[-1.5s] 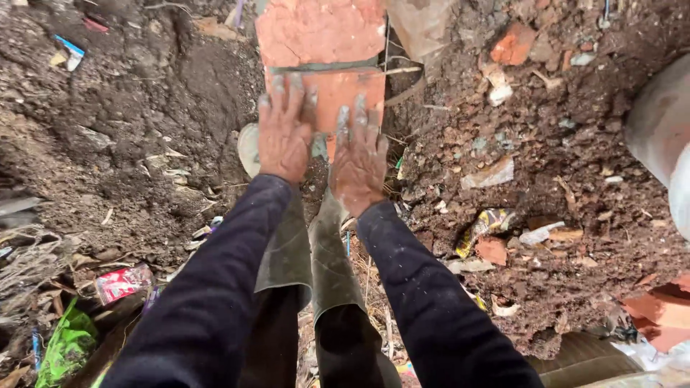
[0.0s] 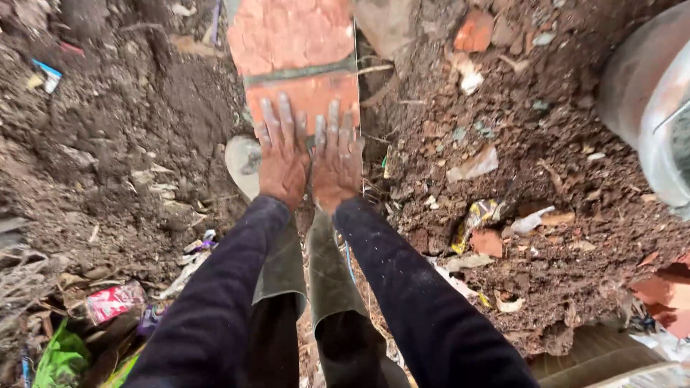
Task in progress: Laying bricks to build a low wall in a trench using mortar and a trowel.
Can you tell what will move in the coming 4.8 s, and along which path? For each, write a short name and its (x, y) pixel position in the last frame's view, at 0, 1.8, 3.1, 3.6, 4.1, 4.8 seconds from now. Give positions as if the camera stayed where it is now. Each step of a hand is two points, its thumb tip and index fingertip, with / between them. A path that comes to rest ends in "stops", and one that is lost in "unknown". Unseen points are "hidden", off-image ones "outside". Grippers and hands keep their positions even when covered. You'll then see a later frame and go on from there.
white mortar bucket: (652, 102) (652, 102) (238, 189) (279, 134) hidden hidden
metal masonry trowel: hidden outside (323, 227) (292, 223) hidden hidden
left hand: (301, 146)/(298, 108) (522, 198)/(486, 145) unknown
right hand: (319, 157)/(324, 133) outside (406, 236)/(377, 215) (376, 295)/(350, 239) unknown

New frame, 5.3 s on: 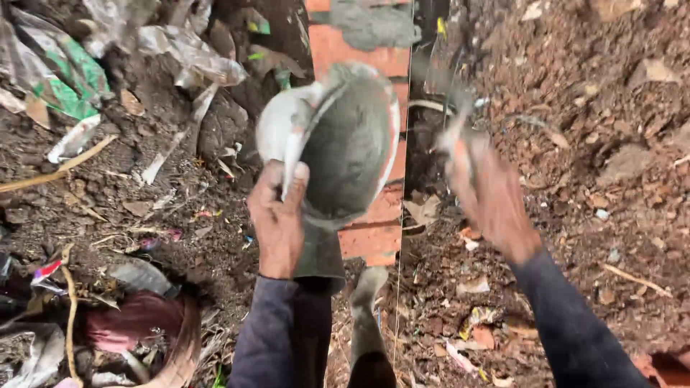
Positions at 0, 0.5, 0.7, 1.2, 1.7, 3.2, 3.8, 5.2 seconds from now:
white mortar bucket: (332, 145) (516, 249) (684, 307) outside outside hidden hidden hidden
metal masonry trowel: (451, 102) (397, 264) (501, 286) outside (500, 196) (368, 66) (359, 11) (388, 17)
left hand: (300, 167)/(292, 191) (478, 254)/(451, 261) (603, 267)/(566, 263) outside (342, 115)/(352, 114) (308, 53)/(314, 63) outside outside
right hand: (450, 152)/(451, 136) (423, 293)/(412, 270) (536, 348)/(511, 307) outside (533, 268)/(507, 257) (409, 96)/(406, 99) (380, 57)/(381, 43) (419, 68)/(423, 57)

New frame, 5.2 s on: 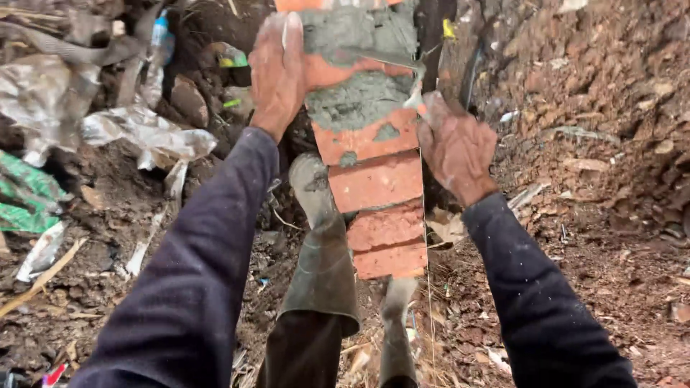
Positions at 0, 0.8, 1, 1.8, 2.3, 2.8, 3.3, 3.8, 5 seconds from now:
metal masonry trowel: (386, 63) (425, 42) (426, 42) (420, 46) (433, 54) (340, 35) (365, 48) (343, 65) (375, 206)
left hand: (297, 36)/(294, 27) (383, 57)/(378, 19) (385, 59)/(382, 24) (360, 49)/(361, 14) (313, 63)/(304, 25) (275, 37)/(273, 29) (258, 13)/(285, 16) (261, 34)/(288, 37) (303, 212)/(297, 209)
right hand: (424, 124)/(429, 109) (439, 117)/(447, 88) (442, 124)/(451, 101) (378, 97)/(376, 102) (420, 114)/(425, 98) (381, 91)/(384, 66) (374, 79)/(376, 75) (371, 96)/(377, 79) (416, 235)/(422, 248)

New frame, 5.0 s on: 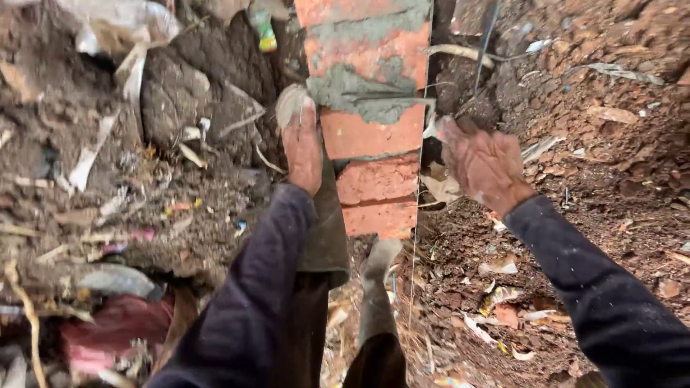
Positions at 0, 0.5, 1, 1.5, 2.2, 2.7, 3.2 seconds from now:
metal masonry trowel: (397, 101) (404, 93) (370, 113) outside outside (347, 27) (396, 130)
left hand: (307, 111)/(298, 111) (294, 111)/(300, 103) (302, 112)/(314, 110) (287, 15)/(288, 27) (291, 10)/(311, 23) (291, 35)/(311, 31) (355, 156)/(344, 132)
right hand: (448, 136)/(452, 153) (428, 127)/(432, 116) (418, 150)/(418, 137) (404, 39)/(383, 66) (375, 25)/(356, 20) (374, 79)/(373, 78) (430, 172)/(439, 165)

